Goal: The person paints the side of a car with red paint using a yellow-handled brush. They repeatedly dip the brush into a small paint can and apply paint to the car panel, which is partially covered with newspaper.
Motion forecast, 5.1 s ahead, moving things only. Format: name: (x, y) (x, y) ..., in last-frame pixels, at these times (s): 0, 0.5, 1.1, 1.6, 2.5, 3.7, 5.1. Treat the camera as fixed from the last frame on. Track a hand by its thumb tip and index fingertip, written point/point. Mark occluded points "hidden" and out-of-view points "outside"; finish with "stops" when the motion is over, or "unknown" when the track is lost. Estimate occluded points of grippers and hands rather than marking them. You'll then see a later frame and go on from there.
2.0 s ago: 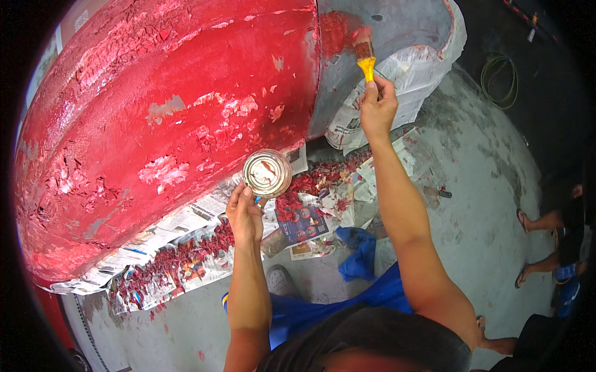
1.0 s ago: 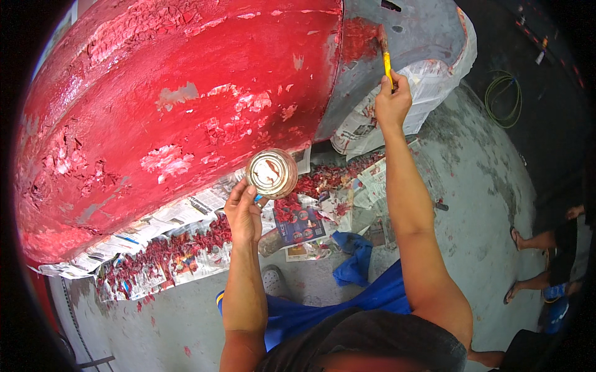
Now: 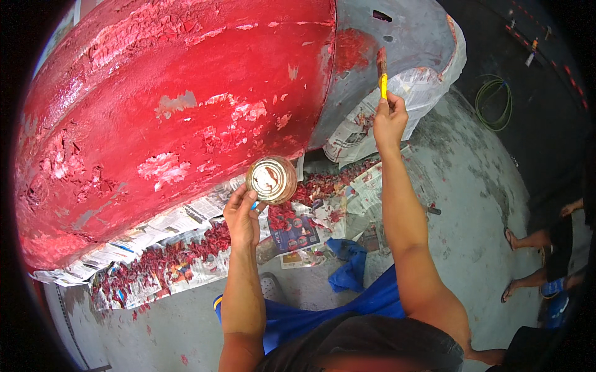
yellow-handled paintbrush: (383, 78) (364, 75) (386, 83) (382, 81) (376, 93) (369, 107) (349, 109)
small tin can with green label: (272, 180) (271, 181) (275, 182) (275, 182) (258, 178) (228, 181) (228, 182)
left hand: (251, 192)/(249, 182) (250, 193)/(248, 183) (254, 192)/(253, 183) (254, 194)/(251, 183) (236, 191)/(241, 187) (203, 200)/(215, 194) (203, 201)/(216, 193)
right hand: (380, 99)/(382, 94) (357, 97)/(365, 88) (384, 107)/(389, 97) (381, 103)/(383, 91) (376, 114)/(380, 103) (371, 129)/(375, 118) (346, 131)/(350, 118)

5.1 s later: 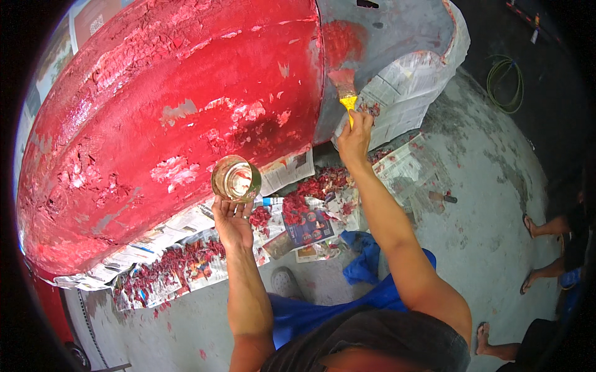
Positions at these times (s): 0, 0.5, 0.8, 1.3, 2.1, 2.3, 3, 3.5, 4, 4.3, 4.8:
yellow-handled paintbrush: (348, 100) (357, 101) (343, 100) (340, 101) (337, 100) (349, 105) (322, 191) (332, 200) (342, 202) (345, 189) (339, 205)
small tin can with green label: (236, 179) (236, 179) (235, 181) (236, 180) (237, 181) (244, 182) (283, 187) (295, 197) stops
left hand: (212, 199)/(225, 190) (211, 200)/(224, 190) (210, 202)/(222, 191) (212, 200)/(225, 192) (214, 200)/(225, 192) (224, 198)/(232, 195) (273, 192)/(269, 189) (283, 197)/(281, 197) (282, 197)/(280, 198) (282, 196)/(278, 196) (286, 199)/(281, 198)
right hand: (347, 122)/(350, 109) (355, 123)/(358, 114) (342, 119)/(346, 110) (338, 121)/(343, 110) (332, 118)/(335, 109) (347, 126)/(349, 115) (342, 199)/(334, 192) (352, 204)/(343, 199) (364, 204)/(354, 200) (358, 197)/(353, 193) (353, 207)/(354, 213)

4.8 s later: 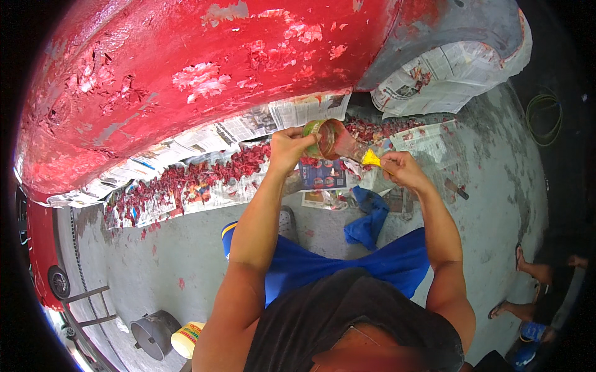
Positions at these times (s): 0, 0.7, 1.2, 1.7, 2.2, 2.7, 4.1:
yellow-handled paintbrush: (368, 157) (365, 162) (367, 144) (360, 160) (360, 152) (364, 148) (363, 147)
right hand: (381, 164)/(380, 170) (378, 164)/(376, 170) (378, 160)/(377, 148) (373, 175)/(370, 163) (369, 169)/(367, 158) (376, 160)/(371, 157) (378, 160)/(377, 152)

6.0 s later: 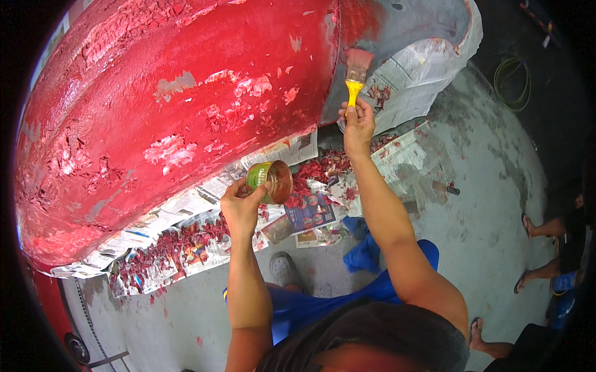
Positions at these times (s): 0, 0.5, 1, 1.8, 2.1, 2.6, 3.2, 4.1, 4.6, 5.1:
yellow-handled paintbrush: (354, 85) (352, 77) (361, 78) (355, 86) (358, 89) (356, 83) (351, 94) (371, 84) (373, 83) (376, 81)
right hand: (349, 107)/(353, 99) (344, 96)/(350, 91) (350, 95)/(358, 90) (351, 105)/(359, 98) (350, 107)/(358, 101) (346, 100)/(354, 95) (345, 112)/(352, 106) (364, 105)/(371, 96) (368, 104)/(375, 96) (371, 103)/(377, 94)

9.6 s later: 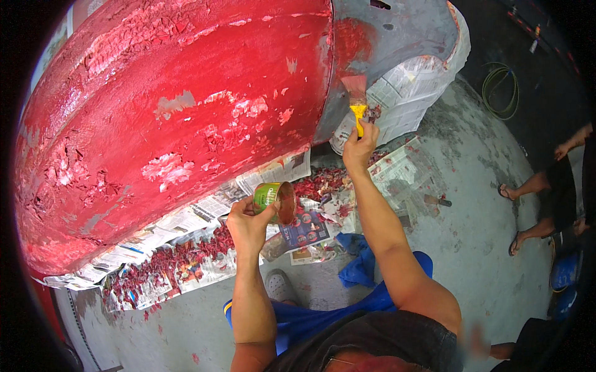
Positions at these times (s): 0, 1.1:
yellow-handled paintbrush: (359, 109) (356, 160)
left hand: (274, 204)/(257, 199) (257, 195)/(253, 197)
right hand: (354, 129)/(360, 120) (367, 176)/(362, 169)

